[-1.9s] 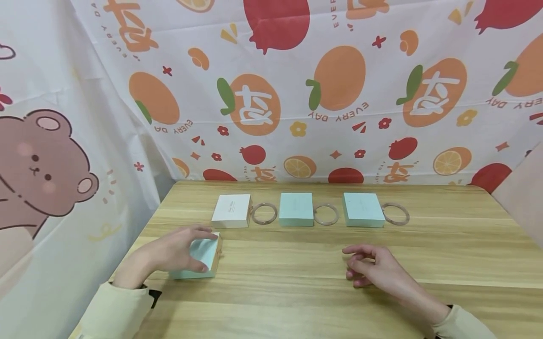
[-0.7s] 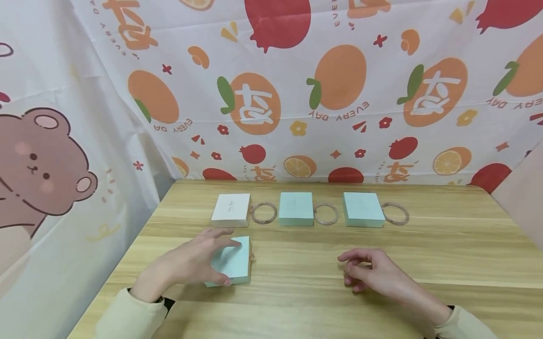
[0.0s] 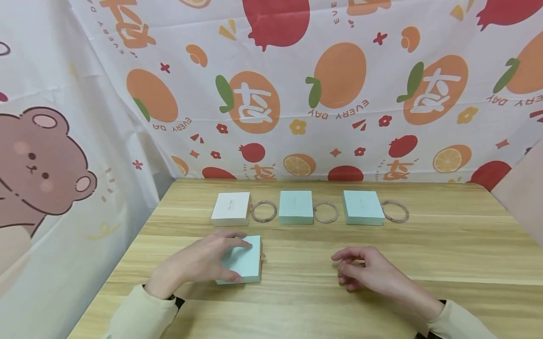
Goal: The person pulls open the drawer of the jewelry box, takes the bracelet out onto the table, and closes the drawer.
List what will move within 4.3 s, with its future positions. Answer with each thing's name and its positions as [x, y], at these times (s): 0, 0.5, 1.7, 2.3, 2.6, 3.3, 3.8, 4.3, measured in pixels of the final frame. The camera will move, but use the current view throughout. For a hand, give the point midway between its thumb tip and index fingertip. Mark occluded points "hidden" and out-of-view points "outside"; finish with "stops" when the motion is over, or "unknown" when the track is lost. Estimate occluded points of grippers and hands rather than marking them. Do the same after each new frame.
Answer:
mint green jewelry box with drawer: [241, 259] [253, 261] [245, 258] stops
left hand: [231, 266] [243, 269] [235, 264] stops
right hand: [321, 265] [283, 261] [249, 255] [247, 254] [249, 254] [256, 253] [261, 253] [263, 253]

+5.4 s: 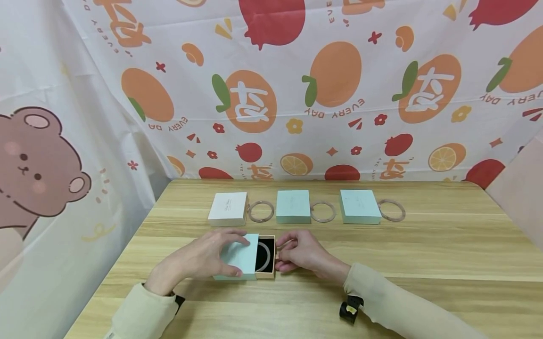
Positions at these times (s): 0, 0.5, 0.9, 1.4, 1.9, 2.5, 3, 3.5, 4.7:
pale translucent bangle bracelet: [261, 256] [261, 256] [261, 256] [261, 256] [261, 256] [261, 256] [261, 256] [261, 256] [274, 252]
right hand: [263, 253] [266, 254] [268, 253] [272, 252] [275, 252] [278, 251] [281, 251] [282, 252] [271, 251]

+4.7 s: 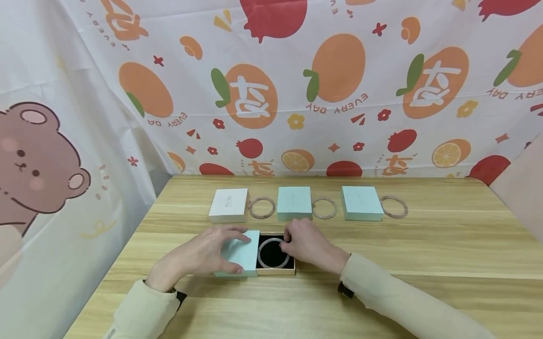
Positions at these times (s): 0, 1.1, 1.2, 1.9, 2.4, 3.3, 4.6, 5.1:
pale translucent bangle bracelet: [274, 253] [277, 251] [277, 251] [282, 248] [299, 241] [324, 245] stops
right hand: [271, 248] [269, 244] [269, 244] [277, 240] [295, 233] [319, 235] [320, 241] [322, 241]

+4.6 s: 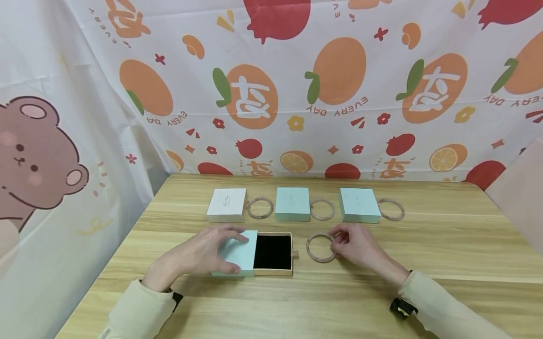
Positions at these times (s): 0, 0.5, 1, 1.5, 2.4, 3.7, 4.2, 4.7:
right hand: [319, 242] [320, 243] [320, 240] [303, 243] [279, 250] [273, 250] stops

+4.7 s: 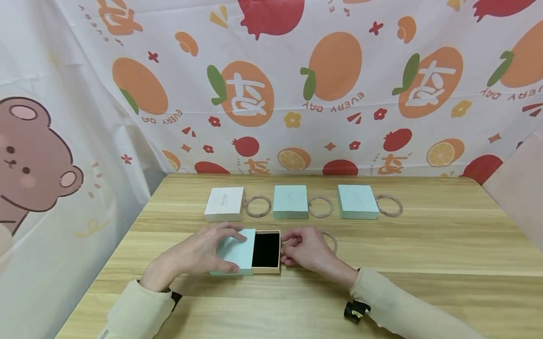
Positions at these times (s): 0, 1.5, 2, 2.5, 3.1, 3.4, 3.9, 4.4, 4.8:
right hand: [267, 247] [262, 248] [260, 248] [259, 248] [258, 248] [257, 248] [254, 248] stops

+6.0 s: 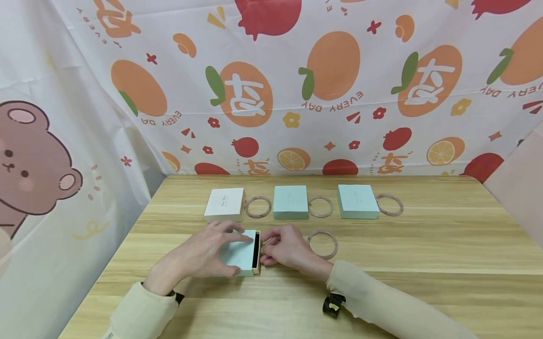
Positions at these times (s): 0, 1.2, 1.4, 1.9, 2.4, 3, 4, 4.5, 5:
mint green jewelry box with drawer: [236, 252] [236, 252] [236, 252] [235, 252] [236, 253] [244, 250] [266, 248] [268, 247] [272, 246]
left hand: [230, 258] [230, 258] [230, 258] [230, 258] [231, 259] [239, 255] [262, 253] [265, 252] [269, 251]
right hand: [246, 247] [241, 248] [241, 248] [239, 248] [253, 244] [305, 229] [344, 226] [349, 228] [352, 231]

